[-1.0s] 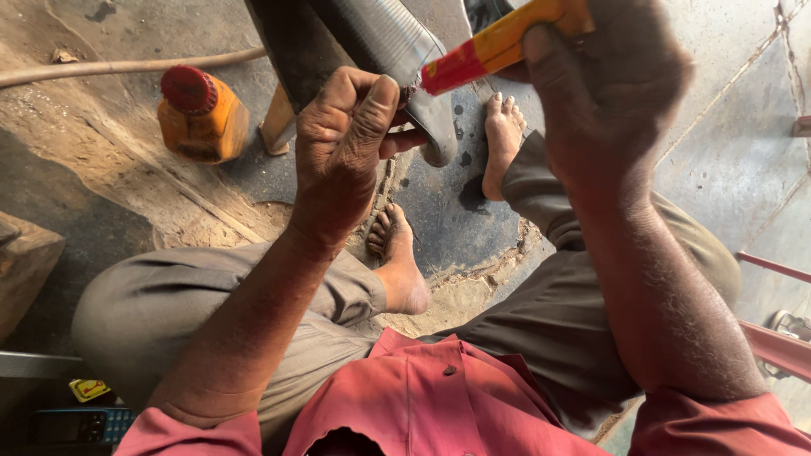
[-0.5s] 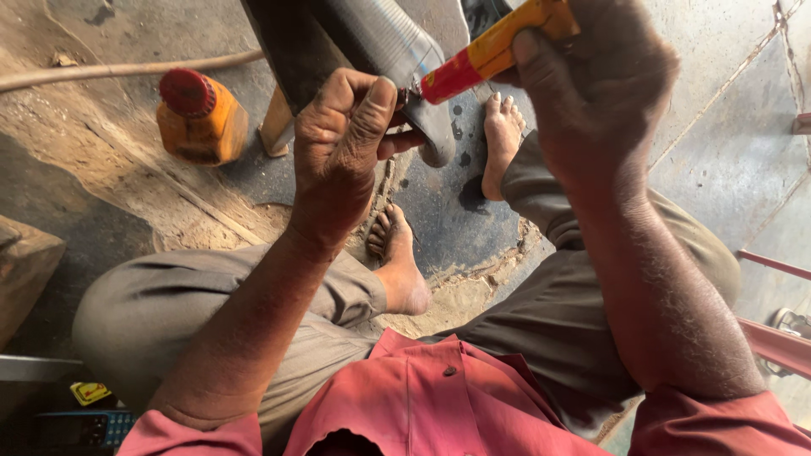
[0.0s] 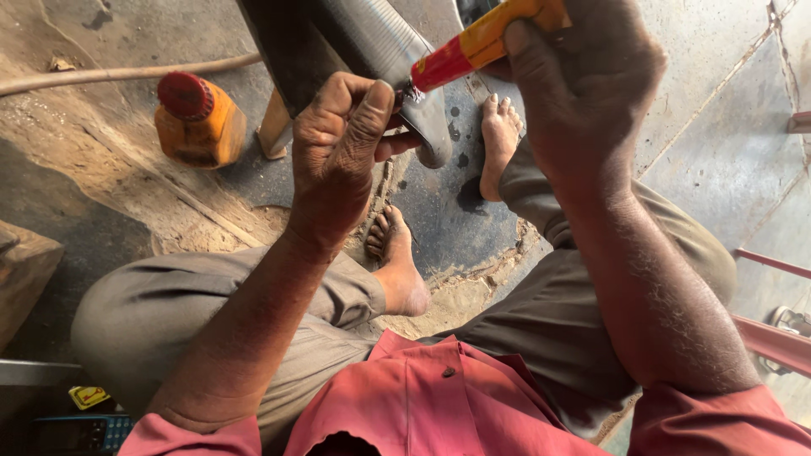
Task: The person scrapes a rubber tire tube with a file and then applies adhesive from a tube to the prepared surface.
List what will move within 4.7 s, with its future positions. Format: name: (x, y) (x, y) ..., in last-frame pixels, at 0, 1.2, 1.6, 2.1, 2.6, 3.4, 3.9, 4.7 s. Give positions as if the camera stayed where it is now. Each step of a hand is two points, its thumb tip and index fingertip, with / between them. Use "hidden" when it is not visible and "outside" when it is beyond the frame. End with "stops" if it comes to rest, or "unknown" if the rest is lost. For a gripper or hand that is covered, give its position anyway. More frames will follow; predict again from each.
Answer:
red and yellow adhesive tube: (485, 41) (493, 56) (478, 56) (475, 64) (478, 63) (414, 81) (372, 120) (382, 172)
left hand: (382, 93)/(396, 105) (381, 93)/(395, 107) (389, 102)/(392, 104) (384, 99)/(398, 112) (402, 113)/(389, 93) (332, 84)/(371, 84) (292, 74)/(332, 81) (313, 89)/(331, 111)
right hand: (527, 27)/outside (561, 33)/(545, 22) (536, 40)/(519, 28) (536, 47)/(519, 41) (536, 47)/(519, 41) (505, 86)/(473, 71) (485, 142)/(430, 92) (466, 125)/(416, 87)

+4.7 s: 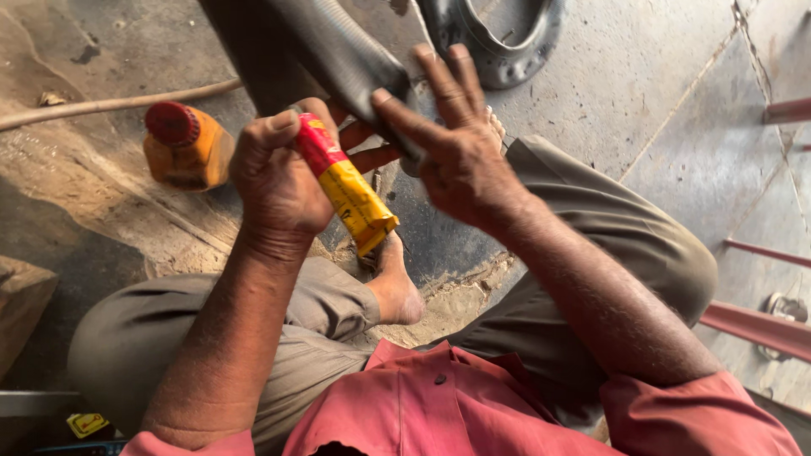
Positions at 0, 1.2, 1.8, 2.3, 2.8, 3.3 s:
red and yellow adhesive tube: (342, 182) (346, 175) outside outside stops
grey rubber inner tube: (357, 66) (336, 46) (336, 46) (336, 46) (328, 61) (331, 58)
left hand: (285, 115)/(304, 134) (279, 110)/(299, 102) outside outside (406, 174)/(375, 143) (336, 26)/outside
right hand: (436, 139)/(385, 108) (420, 162)/(399, 98) (510, 136)/(501, 69) (497, 127)/(485, 80) (490, 145)/(483, 80) (448, 146)/(435, 147)

